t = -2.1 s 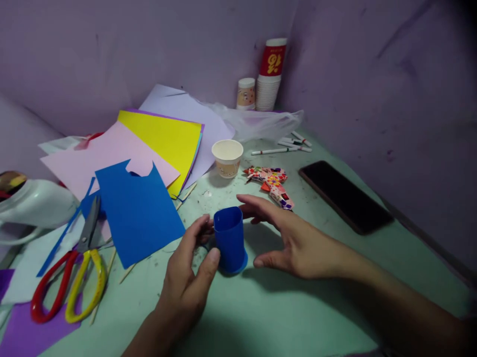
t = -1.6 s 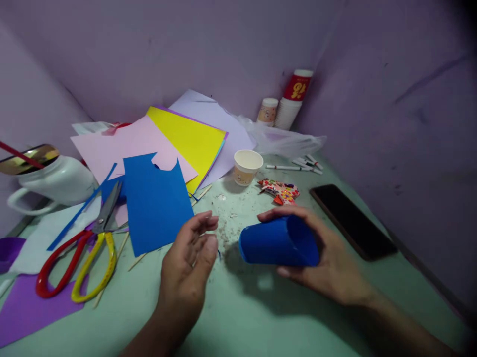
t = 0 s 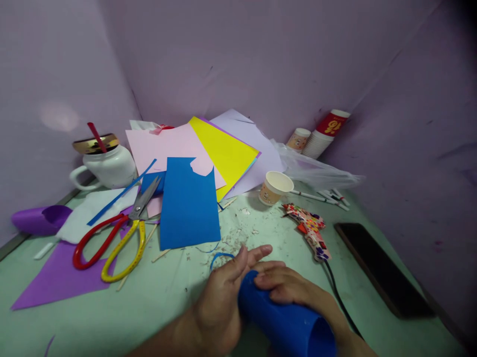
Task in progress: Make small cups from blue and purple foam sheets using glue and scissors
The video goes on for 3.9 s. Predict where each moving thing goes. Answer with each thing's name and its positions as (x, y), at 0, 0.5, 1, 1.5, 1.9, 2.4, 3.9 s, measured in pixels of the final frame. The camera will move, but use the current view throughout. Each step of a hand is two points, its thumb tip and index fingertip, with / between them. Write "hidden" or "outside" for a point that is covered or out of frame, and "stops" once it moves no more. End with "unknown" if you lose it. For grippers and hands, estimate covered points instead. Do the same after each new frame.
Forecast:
blue foam cup: (287, 317) (287, 314) (276, 312) (273, 311) (272, 311) (272, 311) (261, 259)
left hand: (245, 243)/(271, 249) (245, 244)/(270, 253) (248, 248)/(266, 252) (249, 248)/(267, 252) (249, 249)/(266, 251) (247, 248)/(264, 249) (296, 281)/(272, 245)
right hand: (278, 340)/(276, 303) (271, 350)/(275, 253) outside/(262, 290) outside/(263, 301) (274, 355)/(261, 298) (275, 355)/(261, 299) (289, 250)/(255, 254)

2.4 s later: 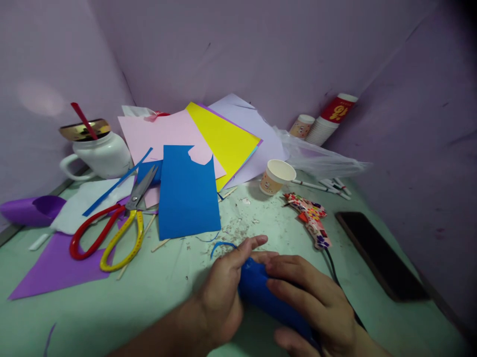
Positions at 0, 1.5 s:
blue foam cup: (273, 297) (266, 249)
left hand: (248, 237)/(265, 238) (299, 269)/(274, 234)
right hand: (277, 341)/(263, 287) (292, 238)/(256, 243)

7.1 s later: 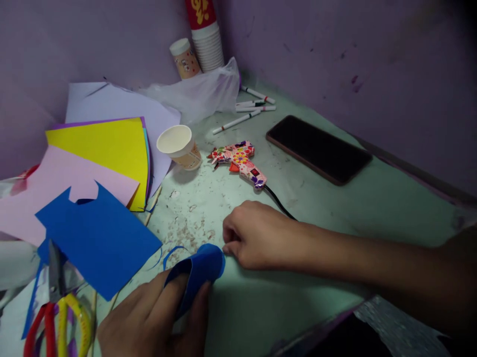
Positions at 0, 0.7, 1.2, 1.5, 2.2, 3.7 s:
blue foam cup: (195, 265) (203, 231) (199, 283) (184, 317) (212, 278) (198, 291)
right hand: (227, 253)/(227, 248) (190, 262)/(196, 195) (180, 350)/(168, 268) (191, 337)/(157, 305) (176, 350)/(173, 269) outside/(156, 277)

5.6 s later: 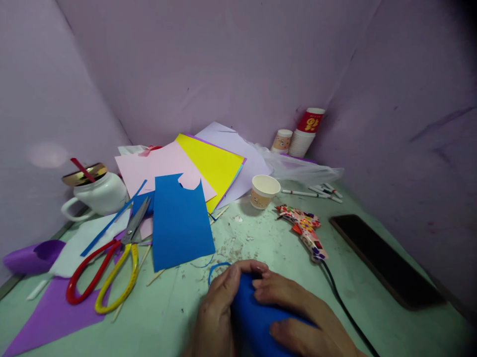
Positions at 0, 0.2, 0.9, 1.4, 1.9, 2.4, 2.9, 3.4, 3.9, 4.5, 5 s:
blue foam cup: (265, 317) (264, 317) (268, 293) (262, 285) (258, 296) (244, 277) (256, 296) (271, 326) (266, 327) (268, 329) (267, 325)
left hand: (240, 265)/(256, 268) (239, 260)/(257, 262) (239, 254)/(256, 261) (240, 258)/(254, 260) (239, 258)/(247, 259) (236, 260)/(250, 264) (235, 259)/(247, 266) (232, 259)/(249, 269) (232, 258)/(252, 271) (237, 260)/(257, 272) (235, 260)/(253, 263)
right hand: outside/(271, 335) (261, 337)/(265, 315) (254, 320)/(256, 270) (280, 300)/(257, 244) (271, 344)/(252, 271) outside/(275, 228) (268, 354)/(265, 272) outside/(273, 315) (266, 350)/(271, 334) (263, 348)/(265, 330) (261, 339)/(262, 321)

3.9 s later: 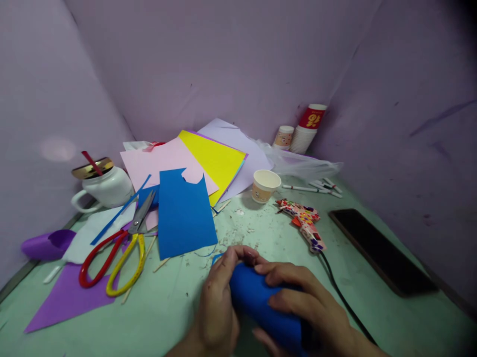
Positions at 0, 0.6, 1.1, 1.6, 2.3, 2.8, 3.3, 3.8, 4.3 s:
left hand: (234, 246)/(253, 257) (239, 248)/(258, 258) (237, 248)/(254, 251) (236, 246)/(253, 249) (237, 247)/(254, 250) (237, 246)/(253, 252) (239, 245)/(254, 251) (245, 247)/(256, 254) (245, 245)/(255, 253)
right hand: (265, 325)/(270, 308) (262, 323)/(265, 305) (261, 316)/(262, 297) (259, 318)/(261, 297) (259, 315)/(260, 294) (256, 316)/(259, 293) (255, 314)/(260, 292) (257, 320)/(264, 298) (258, 318)/(266, 298)

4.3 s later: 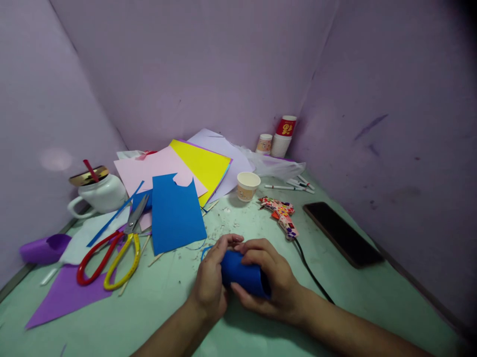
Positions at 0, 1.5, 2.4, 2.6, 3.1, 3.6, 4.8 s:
blue foam cup: (245, 274) (247, 267) (245, 279) (244, 278) (243, 277) (244, 278) (241, 264)
left hand: (228, 233)/(237, 239) (220, 229)/(237, 229) (218, 233)/(240, 229) (219, 233)/(240, 229) (219, 233)/(240, 230) (222, 234)/(242, 231) (219, 231)/(232, 231)
right hand: (238, 287)/(241, 267) (250, 294)/(246, 269) (242, 298)/(242, 286) (241, 297)/(242, 286) (242, 294)/(240, 283) (242, 294)/(238, 280) (253, 289)/(230, 255)

